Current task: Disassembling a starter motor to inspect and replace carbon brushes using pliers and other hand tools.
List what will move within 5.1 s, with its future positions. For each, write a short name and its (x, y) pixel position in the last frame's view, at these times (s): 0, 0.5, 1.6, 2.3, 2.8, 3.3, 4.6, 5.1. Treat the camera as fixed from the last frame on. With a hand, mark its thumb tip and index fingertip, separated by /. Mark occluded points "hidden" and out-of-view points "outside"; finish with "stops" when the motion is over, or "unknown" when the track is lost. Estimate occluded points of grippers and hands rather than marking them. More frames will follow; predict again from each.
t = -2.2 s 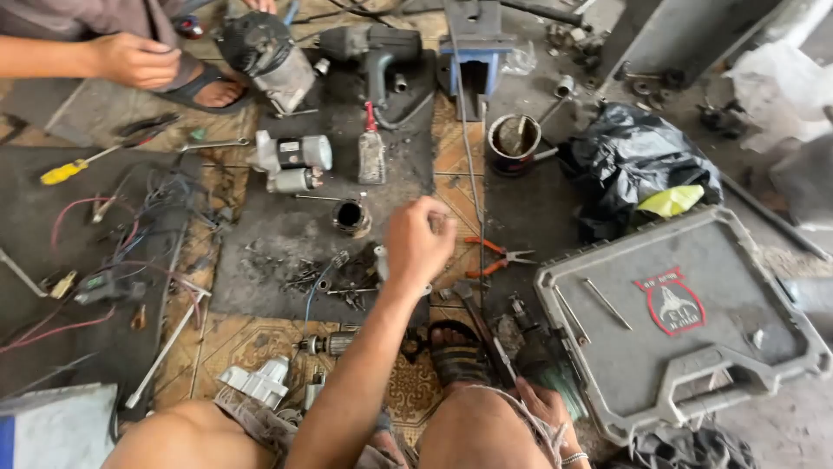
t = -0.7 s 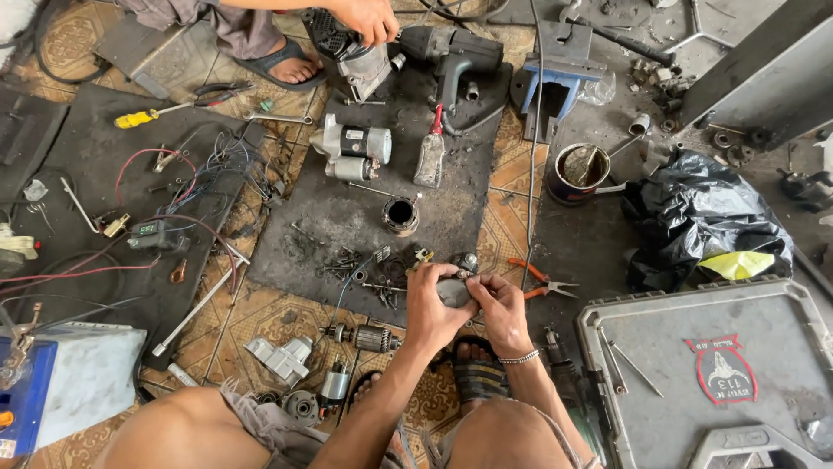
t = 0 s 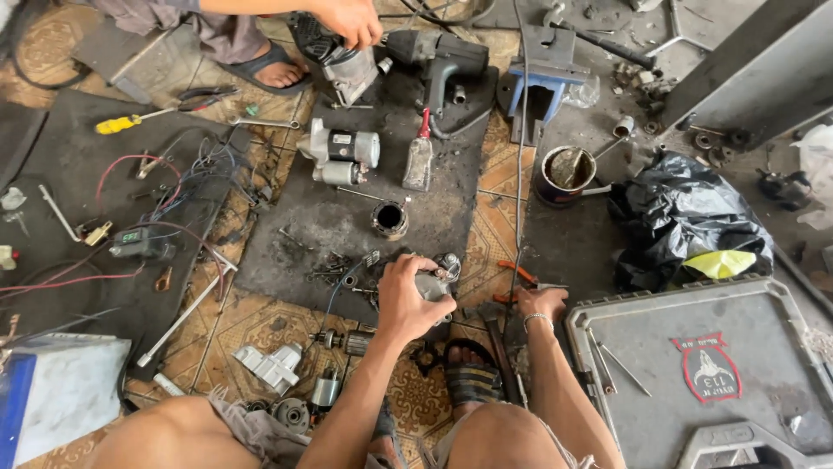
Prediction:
orange-handled needle-nose pliers: (526, 285) (572, 256) (458, 306) (468, 314) (471, 313) (475, 318) (486, 309) (486, 301)
cylindrical motor housing with brush holder: (431, 294) (402, 292) (408, 295) (419, 298) (426, 297) stops
round metal motor end cap: (431, 285) (401, 282) (410, 285) (423, 288) (429, 287) stops
left hand: (447, 301)/(436, 272) (419, 293)/(410, 263) (427, 299)/(413, 268) (443, 304)/(424, 268) (447, 302)/(430, 265) (447, 305)/(435, 271) stops
right hand: (539, 280)/(546, 298) (557, 266)/(573, 257) (456, 325)/(475, 338) (466, 331)/(475, 325) (469, 327)/(466, 333) (465, 325)/(490, 358) (484, 324)/(504, 347) (485, 322)/(508, 330)

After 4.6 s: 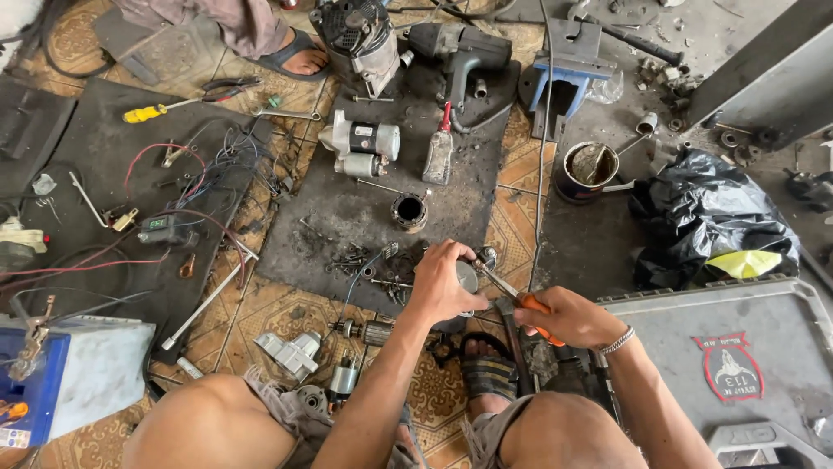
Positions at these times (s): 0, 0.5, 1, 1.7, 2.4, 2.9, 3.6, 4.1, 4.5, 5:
orange-handled needle-nose pliers: (521, 300) (519, 292) (509, 299) (508, 300) (511, 295) (512, 307) (543, 289) stops
claw hammer: (517, 348) (517, 348) (517, 348) (517, 348) (517, 348) (517, 348) (517, 348) (532, 351) (532, 349) (549, 368)
cylindrical motor housing with brush holder: (459, 288) (461, 286) (458, 285) (459, 287) (459, 284) (464, 284) (480, 278) (475, 289) (438, 290) (427, 284)
round metal motor end cap: (462, 278) (463, 275) (461, 277) (461, 279) (462, 276) (466, 276) (480, 265) hidden hidden hidden
starter motor drive body with armature and solenoid: (466, 297) (466, 297) (466, 297) (466, 297) (466, 297) (466, 297) (513, 299) (501, 314) (464, 311) (444, 305)
left hand: (481, 296)/(471, 261) (483, 296)/(470, 261) (479, 295)/(467, 260) (479, 296)/(467, 264) (480, 292)/(465, 263) (480, 287)/(478, 271) (488, 301)/(486, 241) (449, 301)/(479, 271) (415, 317)/(431, 258) (416, 312)/(421, 253)
right hand: (518, 314)/(538, 337) (518, 313)/(541, 321) (501, 320)/(519, 319) (500, 320)/(512, 323) (511, 317)/(522, 320) (505, 323)/(505, 320) (543, 396)/(556, 389) (535, 369)/(539, 365) (526, 355)/(535, 357) (548, 343)/(534, 339)

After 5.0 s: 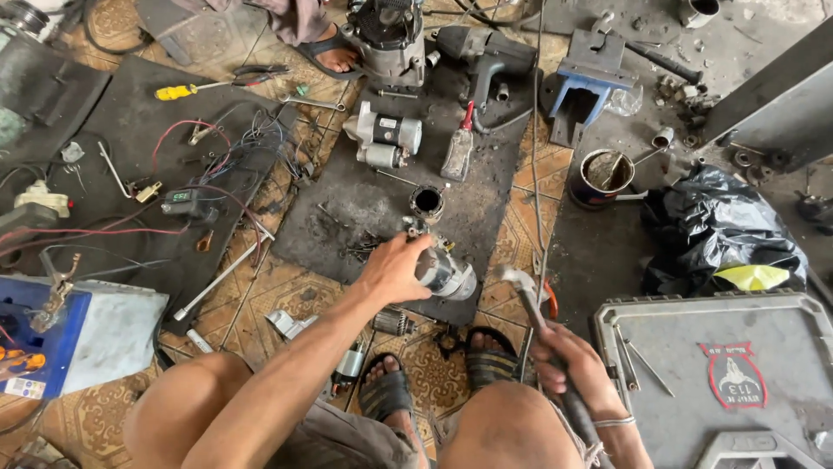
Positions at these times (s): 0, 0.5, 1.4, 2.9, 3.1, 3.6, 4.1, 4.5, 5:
claw hammer: (552, 349) (586, 303) (565, 330) (508, 288) (508, 284) (526, 287) (519, 282) (520, 292) (517, 292)
cylindrical motor housing with brush holder: (436, 270) (446, 266) (459, 267) (458, 246) (426, 267) (431, 278) (439, 289) (429, 291) (427, 292)
round metal motor end cap: hidden hidden hidden (430, 224) (423, 231) (428, 250) (438, 258) (429, 259) (427, 262)
starter motor drive body with armature and solenoid: (456, 280) (459, 277) (474, 271) (484, 253) (472, 260) (456, 266) stops
left hand: (423, 295)/(432, 239) (435, 284)/(449, 247) (455, 292)/(483, 250) (453, 282)/(462, 191) (422, 265)/(427, 200) (406, 240)/(440, 257) (445, 274)/(444, 259) (434, 276)/(436, 262) (432, 283)/(431, 262)
right hand: (550, 333)/(537, 328) (560, 301)/(563, 289) (540, 320)/(546, 282) (475, 279)/(492, 280) (474, 282)/(496, 279) (513, 281)/(513, 301) (516, 304)/(515, 296) (520, 317)/(516, 299) (517, 315)/(520, 300)

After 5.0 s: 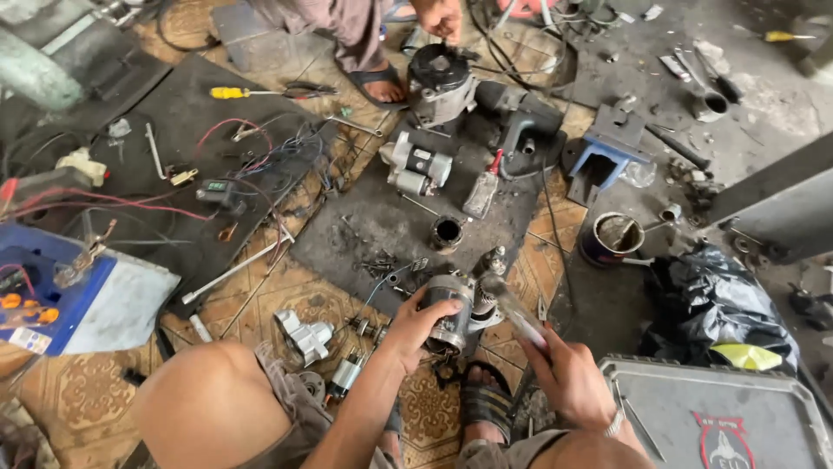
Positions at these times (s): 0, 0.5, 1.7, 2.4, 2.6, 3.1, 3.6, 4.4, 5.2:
claw hammer: (531, 330) (528, 330) (512, 342) (514, 350) (513, 354) (526, 397) (518, 393) (499, 383) (499, 383)
cylindrical motor housing with brush holder: (445, 317) (446, 318) (442, 331) (449, 331) (448, 331) (443, 344) (490, 368) (432, 400) (439, 404)
round metal motor end cap: (449, 288) (455, 306) (453, 323) (459, 304) (459, 304) (455, 314) (501, 360) (427, 399) (432, 399)
left hand: (453, 308)/(451, 289) (452, 341)/(437, 264) (421, 345)/(437, 305) (449, 322)/(455, 308) (443, 317)/(450, 309) (427, 333)/(462, 322) (486, 386)/(487, 344) (409, 418)/(424, 358) (432, 421)/(434, 380)
right hand: (529, 352)/(532, 338) (523, 351)/(531, 350) (511, 361)/(506, 344) (529, 380)/(531, 371) (524, 375)/(534, 374) (526, 429)/(536, 419) (496, 396)/(500, 340) (434, 422)/(429, 372) (449, 387)/(449, 389)

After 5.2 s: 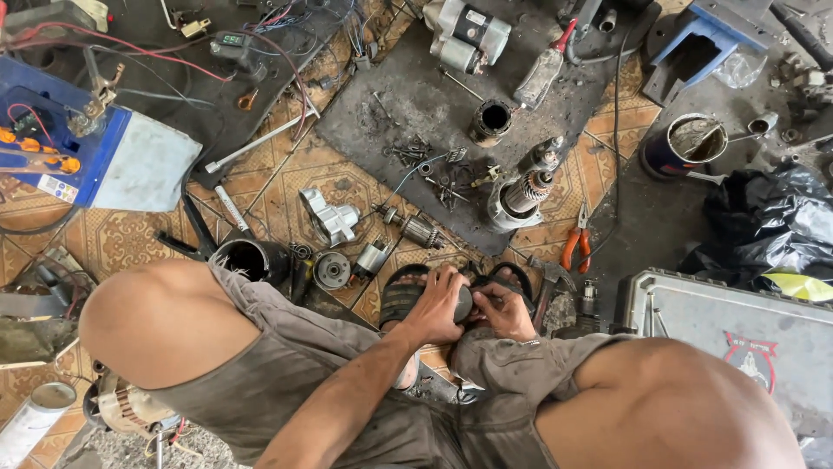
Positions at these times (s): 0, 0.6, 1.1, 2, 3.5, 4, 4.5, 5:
cylindrical motor housing with brush holder: (466, 307) (465, 309) (451, 302) (455, 305) (455, 297) stops
round metal motor end cap: (461, 302) (462, 304) (429, 257) (427, 254) (401, 219) (366, 164) (360, 164) (354, 166)
brown brush insulator ring: hidden hidden (451, 302) hidden (421, 224) (420, 179) (426, 173) (426, 173)
left hand: (458, 322)/(464, 285) (459, 323)/(466, 286) (439, 283)/(434, 245) (440, 286)/(433, 255) (419, 184)/(418, 194) (362, 141)/(359, 156) (367, 156)/(338, 162) (434, 292)/(434, 286)
right hand: (477, 293)/(475, 295) (478, 292)/(477, 293) (477, 293)/(476, 288) (449, 327)/(449, 283) (481, 245)/(472, 224) (415, 205)/(426, 164) (465, 307)/(467, 297) (449, 325)/(462, 305)

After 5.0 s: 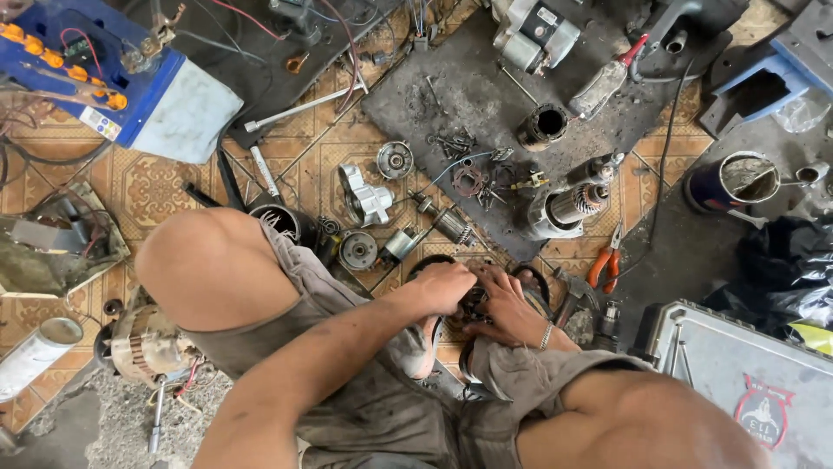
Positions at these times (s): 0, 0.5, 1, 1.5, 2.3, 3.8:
left hand: (453, 300)/(453, 294) (467, 293)/(473, 291) (483, 301)/(477, 303) (480, 296)/(463, 305) (470, 283)/(479, 280) (502, 301)/(478, 291)
right hand: (464, 336)/(478, 317) (467, 336)/(485, 319) (522, 302)/(522, 295) (491, 328)/(493, 322) (486, 328)/(489, 314) (523, 275)/(519, 270)

